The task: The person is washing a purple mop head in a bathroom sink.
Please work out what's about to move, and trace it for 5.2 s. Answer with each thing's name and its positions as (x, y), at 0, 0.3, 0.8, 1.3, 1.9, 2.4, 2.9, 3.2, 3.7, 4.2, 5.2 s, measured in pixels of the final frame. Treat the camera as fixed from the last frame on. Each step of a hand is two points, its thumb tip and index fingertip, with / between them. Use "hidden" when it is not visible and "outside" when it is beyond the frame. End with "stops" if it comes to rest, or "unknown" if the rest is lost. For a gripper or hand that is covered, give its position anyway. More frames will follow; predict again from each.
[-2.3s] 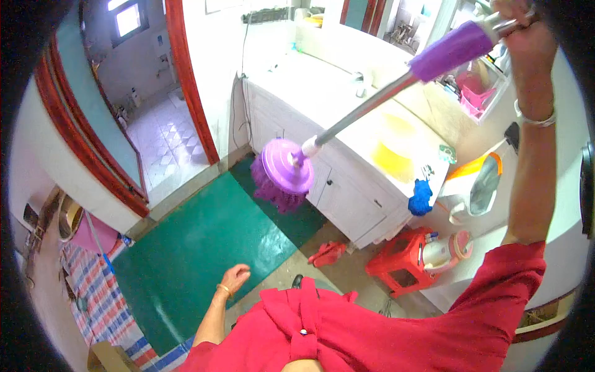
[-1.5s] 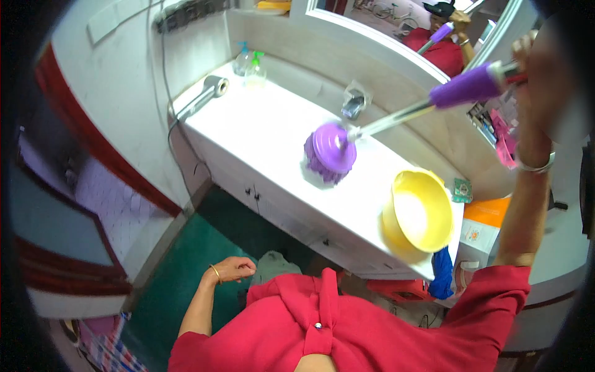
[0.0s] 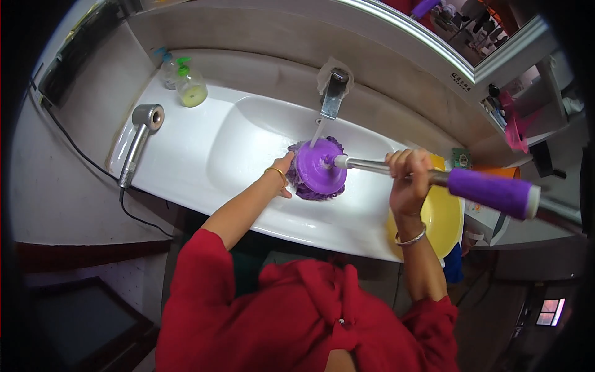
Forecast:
purple spin mop with metal handle: (324, 165) (328, 166) (323, 176) (324, 177) (313, 165) (316, 173) (317, 173) (316, 175) (300, 176) (301, 166) (328, 164)
left hand: (294, 151)/(292, 163) (296, 137)/(317, 145) (304, 154)/(294, 160) (301, 152)/(294, 158) (279, 121)/(303, 128) (302, 140)/(299, 148) (307, 143)/(300, 149) (300, 137)/(301, 146) (290, 126)/(322, 145) (323, 147)/(324, 154) (292, 147)/(286, 141)
right hand: (415, 152)/(414, 165) (467, 156)/(453, 176) (398, 192)/(401, 204) (403, 164)/(401, 177) (438, 163)/(436, 174) (397, 182)/(406, 193) (397, 164)/(400, 177) (400, 178)/(399, 191) (431, 193)/(420, 202) (414, 189)/(415, 201) (390, 174)/(392, 188)

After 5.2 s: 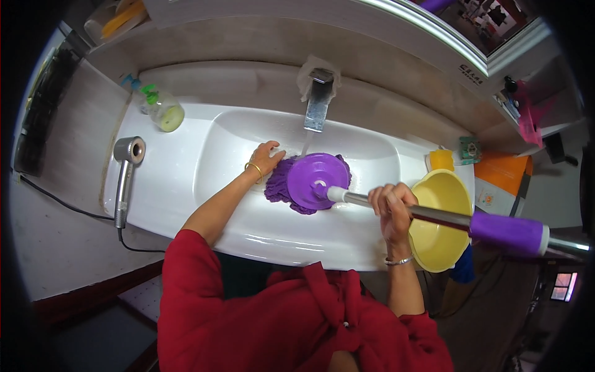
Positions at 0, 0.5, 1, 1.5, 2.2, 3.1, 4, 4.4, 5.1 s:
purple spin mop with metal handle: (319, 186) (317, 177) (306, 188) (309, 186) (306, 182) (300, 192) (313, 176) (314, 179) (318, 189)
left hand: (285, 154)/(278, 146) (305, 173)/(301, 146) (292, 165)/(290, 162) (301, 171)/(294, 156) (302, 166)/(311, 159) (285, 137)/(297, 139) (314, 166)/(317, 150) (315, 160)/(313, 147) (285, 136)/(304, 142)
right hand: (390, 192)/(394, 207) (393, 170)/(389, 183) (376, 180)/(379, 198) (366, 182)/(366, 198) (369, 174)/(369, 188) (367, 180)/(381, 183) (349, 128)/(354, 141) (347, 126)/(353, 140) (398, 159)/(408, 177)

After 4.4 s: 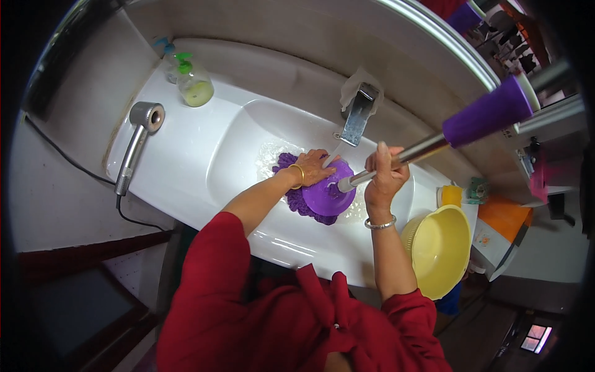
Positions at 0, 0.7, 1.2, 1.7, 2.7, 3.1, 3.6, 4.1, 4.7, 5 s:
purple spin mop with metal handle: (332, 189) (338, 200) (333, 199) (332, 198) (337, 194) (334, 197) (352, 190) (347, 190) (361, 198) (378, 214)
left hand: (334, 169)/(333, 155) (312, 140)/(327, 149) (322, 160)/(314, 155) (302, 177)/(314, 163) (321, 145)/(348, 156) (335, 156)/(349, 163) (329, 136)/(349, 154) (305, 140)/(342, 147) (338, 153)/(345, 163) (306, 173)/(305, 164)
right hand: (382, 147)/(384, 162) (429, 193)/(433, 211) (363, 169)/(374, 186) (362, 163)/(370, 179) (471, 179)/(465, 203) (451, 199)/(448, 219) (486, 207)/(472, 225) (476, 219)/(463, 238) (486, 223)/(475, 240) (477, 228)/(469, 245)

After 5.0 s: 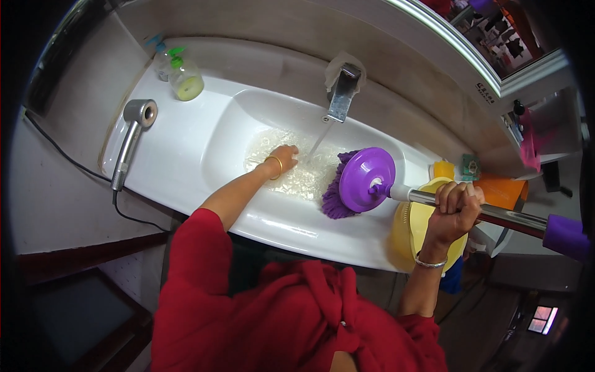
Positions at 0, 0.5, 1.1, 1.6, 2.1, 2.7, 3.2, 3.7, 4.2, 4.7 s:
purple spin mop with metal handle: (370, 182) (366, 186) (368, 191) (370, 197) (377, 198) stops
left hand: (298, 161)/(297, 152) (308, 157)/(310, 153) (306, 176)/(314, 169) (282, 155)/(279, 130) (293, 164)/(295, 153) (296, 144)/(297, 139) (293, 166)/(284, 168) (298, 172)/(300, 170) (285, 185)/(291, 182) (288, 184)/(305, 172)
right hand: (470, 187)/(465, 205) (460, 190)/(457, 209) (471, 200)/(465, 217) (484, 215)/(476, 232) (486, 224)/(477, 239) (480, 217)/(473, 233) (480, 219)/(473, 234) stops

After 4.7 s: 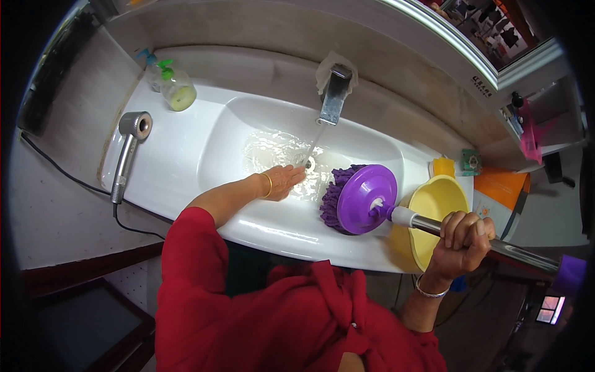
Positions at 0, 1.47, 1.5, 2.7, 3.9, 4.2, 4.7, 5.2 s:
purple spin mop with metal handle: (370, 202) (373, 203) (372, 203) (313, 170) (325, 163) (325, 168) (310, 176) (291, 159)
left hand: (286, 189)/(302, 176) (292, 185)/(305, 174) (292, 186)/(306, 175) (282, 153)/(285, 144) (305, 200)/(307, 167) (302, 201)/(307, 167) (301, 149)/(293, 137) (259, 139)/(256, 133)
right hand: (481, 224)/(473, 239) (478, 225)/(471, 239) (477, 224)/(470, 239) (357, 139)/(368, 157) (275, 134)/(286, 137) (275, 130)/(284, 131) (358, 112)/(362, 141) (323, 149)/(338, 159)

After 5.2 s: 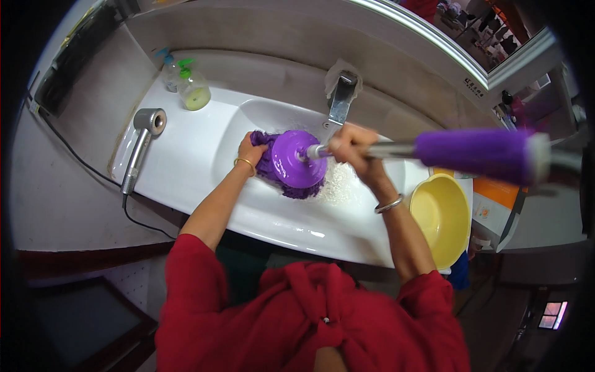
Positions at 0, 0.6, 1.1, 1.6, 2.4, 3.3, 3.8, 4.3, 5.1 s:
purple spin mop with metal handle: (300, 158) (303, 161) (300, 176) (310, 181) (319, 179) (321, 177) (329, 178) (337, 183) (321, 175)
left hand: (269, 141)/(266, 136) (299, 187)/(293, 148) (282, 144)/(295, 150) (289, 164)/(289, 150) (290, 148)/(296, 158) (310, 176)/(304, 156) (295, 149)/(294, 151) (318, 140)/(329, 145) (311, 154)/(310, 148)
right hand: (333, 143)/(346, 153) (327, 147)/(334, 157) (420, 151)/(417, 170) (377, 171)/(383, 186) (434, 167)/(426, 183) (379, 177)/(381, 191) (426, 177)/(419, 190) (442, 162)/(440, 176) (400, 170)/(393, 180)

